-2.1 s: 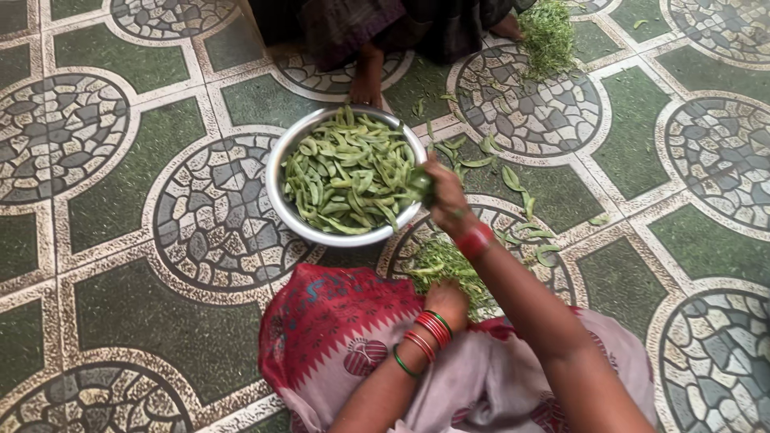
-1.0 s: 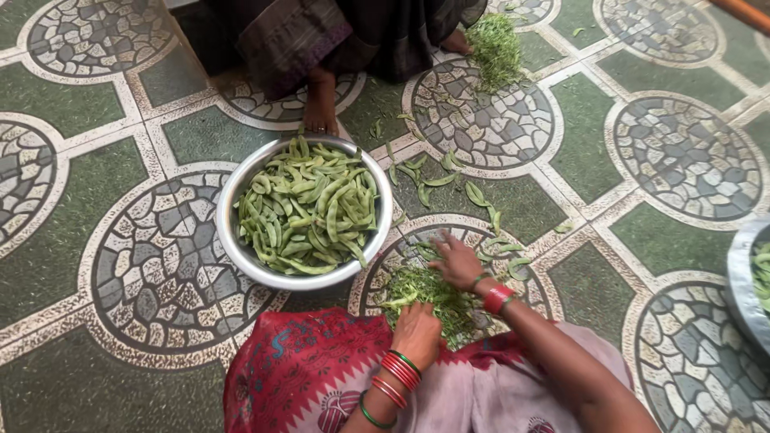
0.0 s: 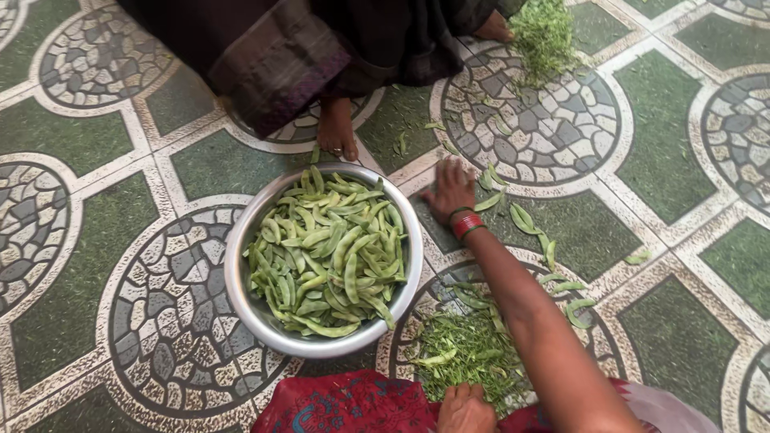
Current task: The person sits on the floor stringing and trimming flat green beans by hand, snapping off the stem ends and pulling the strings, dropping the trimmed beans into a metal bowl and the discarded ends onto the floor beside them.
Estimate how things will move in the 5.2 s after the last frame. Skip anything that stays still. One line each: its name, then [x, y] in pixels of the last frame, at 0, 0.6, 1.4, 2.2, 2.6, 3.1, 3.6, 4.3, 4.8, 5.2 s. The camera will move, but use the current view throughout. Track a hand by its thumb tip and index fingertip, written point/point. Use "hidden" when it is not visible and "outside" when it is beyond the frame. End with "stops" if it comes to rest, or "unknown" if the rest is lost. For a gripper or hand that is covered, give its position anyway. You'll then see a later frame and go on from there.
bunch of loose flat green beans: [484, 190] [519, 289] [539, 316] stops
flat green bean pod: hidden hidden outside outside outside outside outside [666, 432] hidden hidden
flat green bean pod: hidden hidden hidden hidden hidden hidden hidden hidden [632, 369] outside
left hand: [490, 432]/[478, 420] outside outside outside outside outside outside outside outside outside
right hand: [418, 189]/[439, 157] [569, 277]/[581, 263] outside outside outside outside outside [642, 432]/[637, 421] [613, 367]/[624, 360] outside

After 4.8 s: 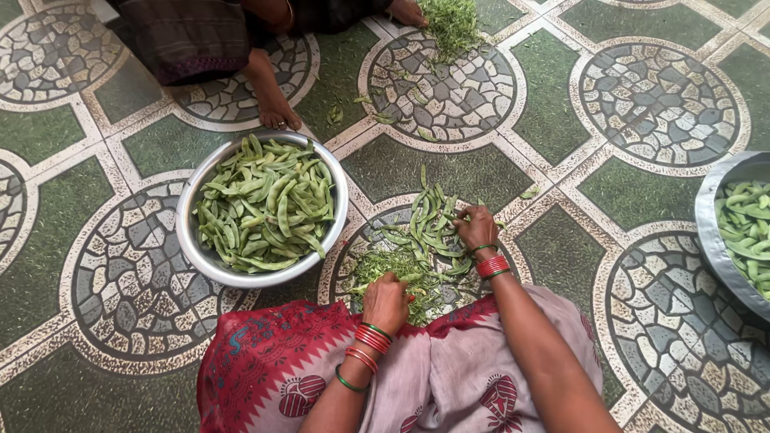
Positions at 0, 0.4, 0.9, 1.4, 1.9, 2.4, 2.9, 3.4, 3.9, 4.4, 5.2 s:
flat green bean pod: [462, 219] [418, 277] [409, 313] [424, 313] [493, 257] [428, 289] [424, 299] [577, 263] hidden hidden hidden
left hand: [409, 295]/[405, 289] [406, 281]/[402, 281] [407, 312]/[405, 312] [413, 313]/[419, 321] [373, 301]/[375, 298] [408, 308]/[413, 304] [407, 303]/[411, 299] [368, 302]/[368, 301] [369, 300]/[357, 297] [357, 287]/[309, 251] [410, 266]/[404, 244]
right hand: [450, 220]/[457, 215] [420, 280]/[419, 272] [421, 317]/[408, 312] [426, 310]/[420, 305] [492, 253]/[486, 251] [440, 285]/[431, 270] [417, 303]/[417, 294] [602, 241]/[586, 239] [553, 239]/[555, 237] [551, 214]/[564, 209] [439, 213]/[444, 205]

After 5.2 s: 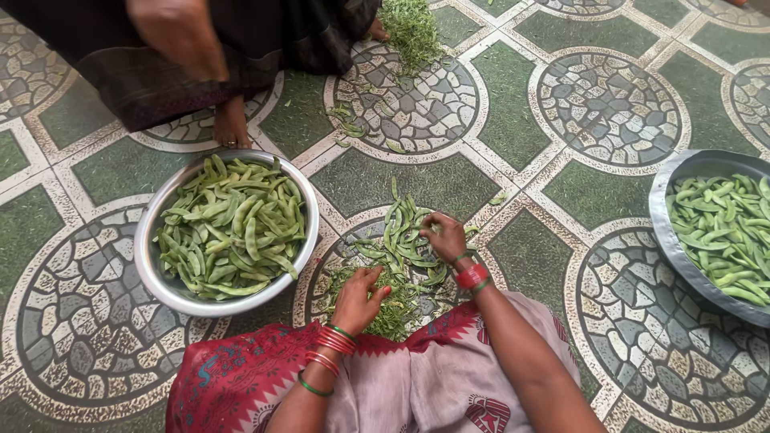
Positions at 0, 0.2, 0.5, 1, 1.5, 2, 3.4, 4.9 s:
flat green bean pod: [425, 232] [392, 269] [382, 308] [394, 309] [453, 258] [395, 294] hidden hidden
left hand: [388, 289]/[380, 266] [384, 286]/[377, 269] [374, 311]/[378, 313] [382, 311]/[390, 321] [363, 311]/[358, 296] [379, 306]/[381, 303] [343, 306]/[340, 290] [376, 319]/[375, 317]
right hand: [415, 230]/[420, 222] [405, 270]/[402, 261] [393, 312]/[386, 308] [393, 311]/[391, 306] [453, 254]/[451, 252] [401, 289]/[405, 274] [446, 234]/[446, 237] [391, 312]/[383, 313]

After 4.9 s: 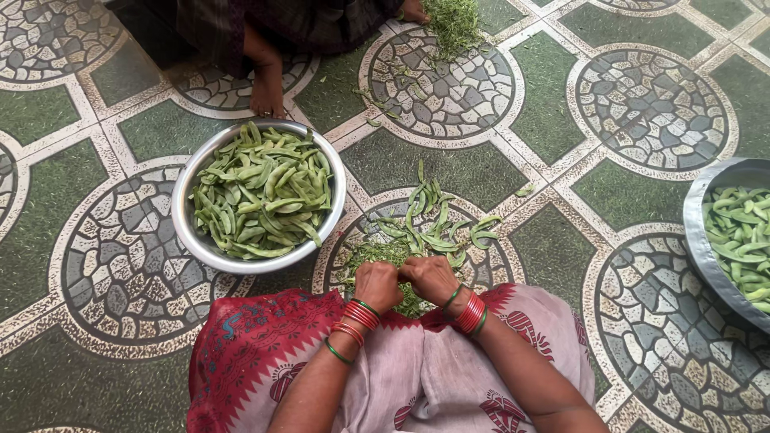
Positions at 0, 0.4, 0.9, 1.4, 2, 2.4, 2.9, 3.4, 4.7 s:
flat green bean pod: [402, 273] [410, 252] [454, 227] [417, 241] [408, 259] [494, 220] hidden hidden hidden
flat green bean pod: hidden hidden hidden hidden hidden hidden [407, 223] [388, 237] [387, 279]
left hand: [394, 283]/[392, 281] [397, 261]/[398, 259] [419, 294]/[417, 276] [406, 266]/[406, 263] [401, 263]/[406, 265] [354, 270]/[355, 270] [378, 277]/[360, 275] [374, 255]/[367, 232] [383, 287]/[382, 293]
right hand: [409, 276]/[402, 277] [416, 245]/[414, 248] [466, 215]/[456, 218] [425, 233]/[429, 219] [416, 257]/[409, 255] [506, 200]/[498, 200] [402, 236]/[397, 229] [400, 239]/[401, 234] [397, 290]/[383, 287]

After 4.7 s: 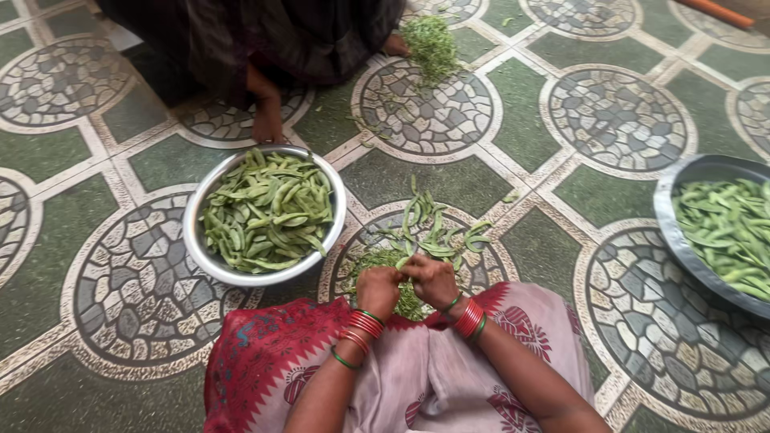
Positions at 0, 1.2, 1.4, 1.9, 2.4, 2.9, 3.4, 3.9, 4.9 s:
flat green bean pod: [402, 266] [406, 261] [406, 259] [399, 273] [464, 241] hidden hidden hidden hidden
flat green bean pod: hidden hidden hidden hidden hidden hidden [436, 230] [419, 254] hidden
left hand: [398, 276]/[397, 281] [401, 279]/[405, 271] [398, 274]/[401, 269] [399, 281]/[397, 282] [375, 275]/[375, 282] [373, 268]/[361, 275] [392, 260]/[381, 264] [410, 260]/[406, 258] [381, 273]/[377, 271]
right hand: [412, 274]/[399, 271] [418, 247]/[413, 244] [417, 246]/[416, 242] [408, 275]/[401, 270] [471, 237]/[466, 232] [446, 215]/[445, 213] [431, 240]/[434, 230] [423, 257]/[424, 251] [439, 239]/[437, 229]

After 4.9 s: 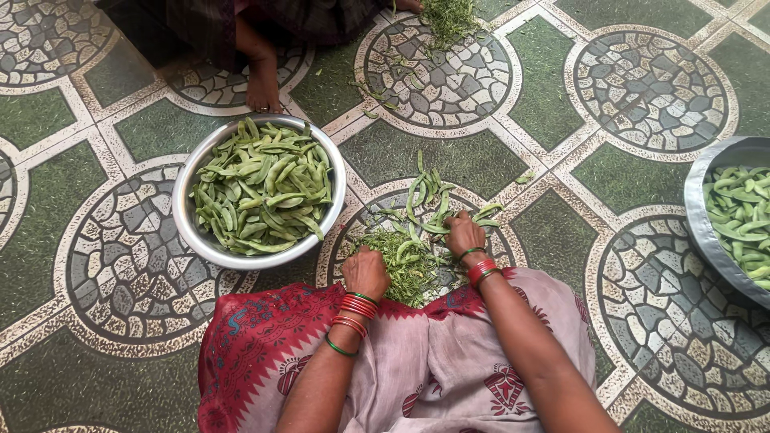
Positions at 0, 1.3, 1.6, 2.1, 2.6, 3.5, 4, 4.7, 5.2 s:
flat green bean pod: [449, 221] [412, 251] [419, 253] [442, 239] [410, 252] [485, 228] hidden hidden hidden
left hand: [380, 269]/[376, 267] [409, 258]/[407, 261] [406, 255]/[411, 261] [416, 264]/[409, 244] [402, 264]/[399, 268] [383, 255]/[380, 260] [381, 256]/[366, 258] [388, 263]/[377, 263] [417, 257]/[413, 247]
right hand: [444, 233]/[443, 222] [423, 255]/[416, 250] [423, 250]/[420, 249] [452, 230]/[452, 226] [419, 256]/[412, 244] [492, 202]/[491, 203] [412, 216]/[423, 208] [403, 233]/[414, 232] [420, 242]/[420, 240]

